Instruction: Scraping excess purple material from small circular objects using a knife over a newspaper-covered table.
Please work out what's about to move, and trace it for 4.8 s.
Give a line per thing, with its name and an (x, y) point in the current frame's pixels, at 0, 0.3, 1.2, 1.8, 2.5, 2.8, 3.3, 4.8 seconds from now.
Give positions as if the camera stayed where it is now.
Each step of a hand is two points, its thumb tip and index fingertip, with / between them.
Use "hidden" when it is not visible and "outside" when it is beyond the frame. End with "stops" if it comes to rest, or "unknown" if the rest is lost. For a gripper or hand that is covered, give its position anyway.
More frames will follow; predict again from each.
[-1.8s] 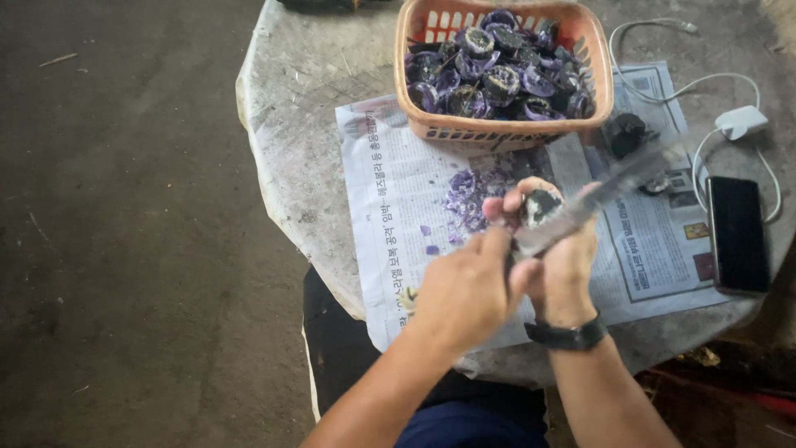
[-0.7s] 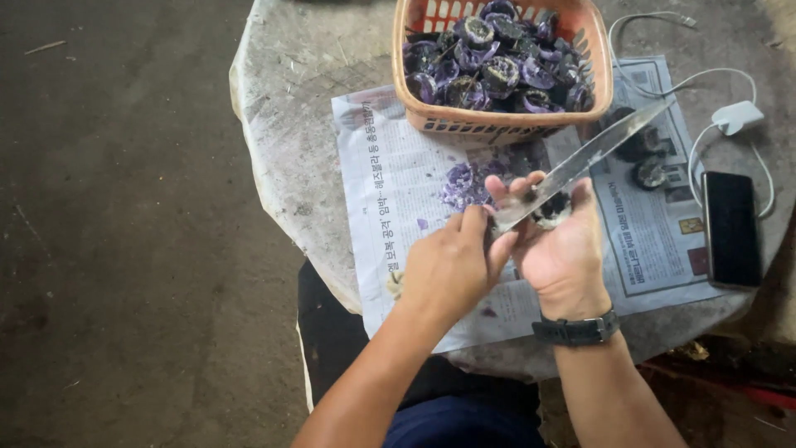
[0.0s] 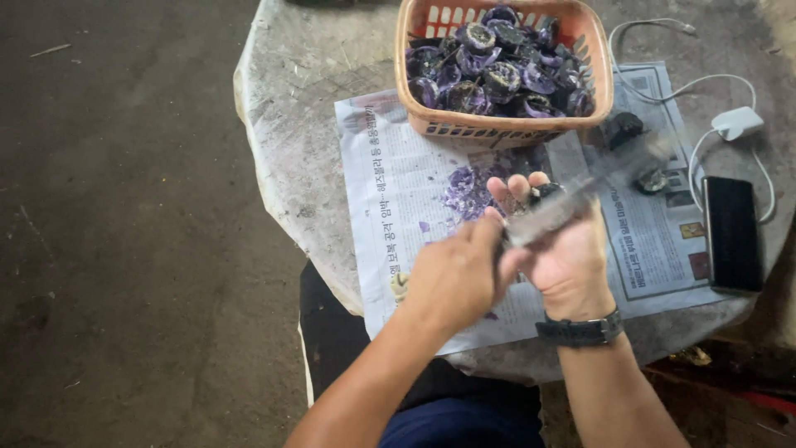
long steel knife: (575, 197) (538, 129) (581, 179) (559, 173) (587, 177) (583, 177) (583, 183) (590, 167)
round dark shell with whitish inside: (544, 199) (530, 188) (540, 189) (540, 200) (542, 191) (546, 194) (548, 194) (535, 193)
left hand: (524, 255)/(495, 226) (488, 225)/(468, 209) (521, 251)/(492, 232) (523, 236)/(489, 226) (526, 242)/(494, 231) (529, 244)/(496, 236) (530, 251)/(497, 238) (533, 241)/(498, 224)
right hand: (586, 176)/(536, 176) (539, 171)/(504, 161) (572, 177)/(530, 157) (566, 191)/(529, 161) (576, 186)/(540, 158) (575, 185)/(541, 160) (575, 187)/(542, 161) (564, 179)/(529, 164)

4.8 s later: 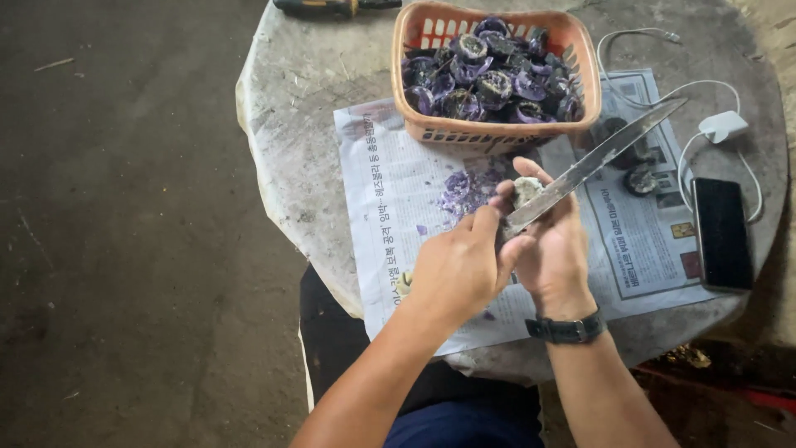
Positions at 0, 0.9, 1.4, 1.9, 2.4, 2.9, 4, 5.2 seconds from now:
long steel knife: (581, 169) (580, 176) (578, 178) (565, 174) (562, 171) (587, 182) (577, 179) (534, 169)
round dark shell with whitish inside: (530, 195) (546, 190) (549, 191) (544, 195) (534, 197) (551, 185) (545, 196) (520, 202)
left hand: (527, 241)/(494, 225) (531, 239)/(498, 233) (527, 237)/(495, 233) (524, 231)/(488, 230) (524, 225)/(494, 232) (530, 242)/(497, 238) (526, 237)/(494, 229) (495, 227)/(464, 227)
right hand: (557, 182)/(524, 168) (612, 167)/(549, 166) (617, 167)/(558, 175) (596, 168)/(546, 161) (598, 160)/(540, 155) (659, 176)/(557, 177) (619, 166)/(550, 190) (503, 222)/(489, 178)

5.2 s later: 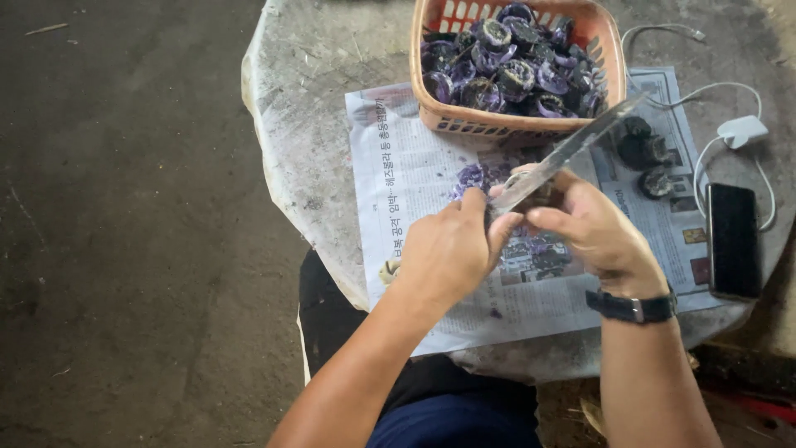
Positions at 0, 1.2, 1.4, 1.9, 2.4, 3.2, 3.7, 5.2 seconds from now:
long steel knife: (556, 159) (604, 158) (593, 155) (590, 165) (613, 170) (562, 156) (577, 151) (589, 165)
round dark shell with whitish inside: (537, 193) (560, 179) (559, 177) (563, 182) (574, 181) (541, 187) (571, 186) (551, 211)
left hand: (512, 217)/(477, 216) (543, 229)/(516, 214) (539, 221)/(508, 210) (533, 229)/(507, 233) (544, 239)/(522, 236) (518, 210)/(482, 212) (520, 214)/(491, 218) (533, 212)/(502, 208)
right hand: (519, 213)/(506, 166) (641, 158)/(565, 161) (626, 153)/(558, 166) (652, 159)/(567, 159) (679, 167)/(569, 161) (561, 171)/(536, 149) (587, 172)/(567, 145) (557, 230)/(542, 181)

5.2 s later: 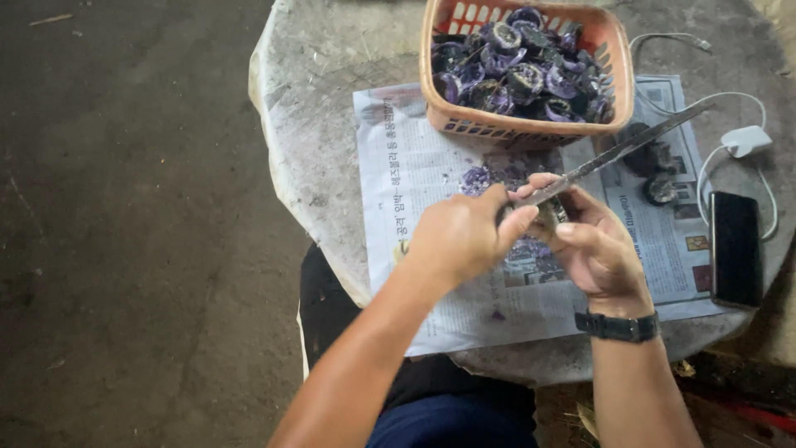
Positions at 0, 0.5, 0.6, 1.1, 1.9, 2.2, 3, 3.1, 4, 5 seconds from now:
long steel knife: (590, 167) (571, 150) (569, 147) (624, 166) (594, 147) (632, 168) (624, 176) (607, 177) (567, 164) (494, 129)
round dark shell with whitish inside: (551, 213) (567, 192) (568, 190) (568, 193) (560, 194) (560, 190) (558, 194) (560, 196) (573, 187) hidden
round dark shell with pale rim: (525, 81) (525, 81) (525, 81) (525, 81) (525, 81) (525, 81) (525, 81) (525, 81) (525, 81) (542, 71)
left hand: (533, 213)/(502, 209) (530, 207)/(507, 210) (525, 208)/(503, 212) (553, 228)/(533, 236) (538, 210)/(520, 218) (554, 229)/(525, 221) (551, 232)/(522, 226) (538, 221)/(514, 221) (523, 212)/(501, 217) (476, 197)/(468, 194)
right hand: (556, 231)/(543, 183) (588, 196)/(560, 167) (597, 194)/(568, 172) (588, 199)/(576, 172) (580, 210)/(560, 164) (574, 200)/(557, 161) (558, 212)/(557, 161) (554, 213)/(560, 161) (557, 187)/(568, 169) (541, 81)/(535, 65)

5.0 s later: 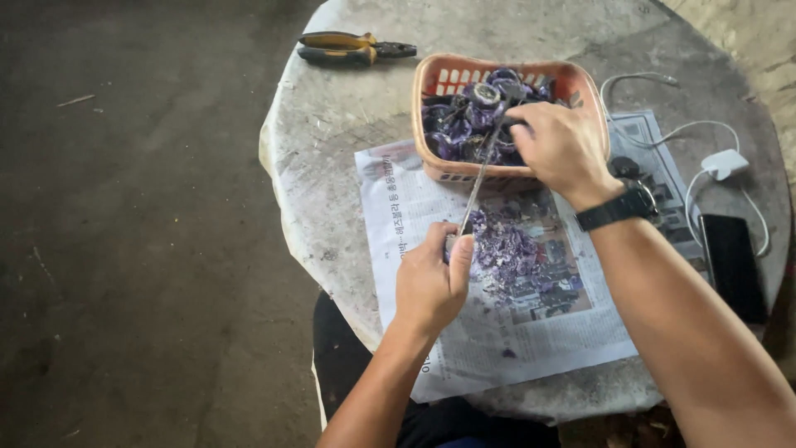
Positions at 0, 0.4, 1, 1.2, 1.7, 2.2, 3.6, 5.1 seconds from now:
long steel knife: (480, 177) (540, 209) (556, 210) (590, 218) (588, 221) (531, 205) (536, 208) (566, 216)
round dark shell with pale rim: (517, 122) (556, 210) (568, 224) (574, 219) (580, 225) (556, 229) hidden hidden
left hand: (471, 238)/(464, 235) (512, 263)/(491, 250) (528, 266)/(499, 256) (543, 280)/(510, 271) (546, 279)/(521, 281) (508, 258)/(477, 258) (505, 265)/(478, 255) (539, 261)/(503, 261)
right hand: (519, 128)/(512, 115) (575, 208)/(549, 197) (583, 227)/(577, 230) (579, 217)/(569, 210) (618, 214)/(569, 203) (568, 197)/(529, 200) (572, 220)/(550, 189) (575, 221)/(546, 192)

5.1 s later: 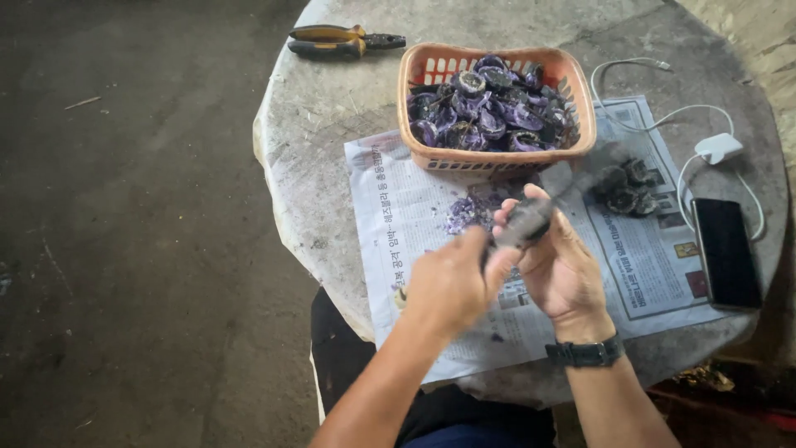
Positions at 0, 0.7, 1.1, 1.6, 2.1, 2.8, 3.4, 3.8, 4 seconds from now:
long steel knife: (547, 209) (579, 214) (593, 212) (552, 177) (532, 183) (574, 206) (583, 203) (597, 206) (594, 196)
round black shell: (529, 220) (542, 219) (545, 216) (550, 214) hidden hidden hidden hidden hidden
round purple and black shell: hidden hidden hidden hidden (556, 216) (541, 212) (554, 208) (570, 208) (569, 205)
left hand: (519, 254)/(487, 255) (536, 268)/(503, 262) (530, 276)/(499, 266) (507, 252)/(485, 247) (498, 249)/(476, 242) (520, 264)/(500, 260) (530, 265)/(511, 259) (537, 269)/(517, 263) (537, 261)/(508, 255)
right hand: (557, 214)/(530, 186) (573, 221)/(537, 192) (576, 217)/(542, 193) (574, 214)/(553, 198) (550, 212)/(559, 203) (579, 209)/(539, 176) (586, 206)/(551, 173) (650, 202)/(559, 178) (630, 192)/(564, 189)

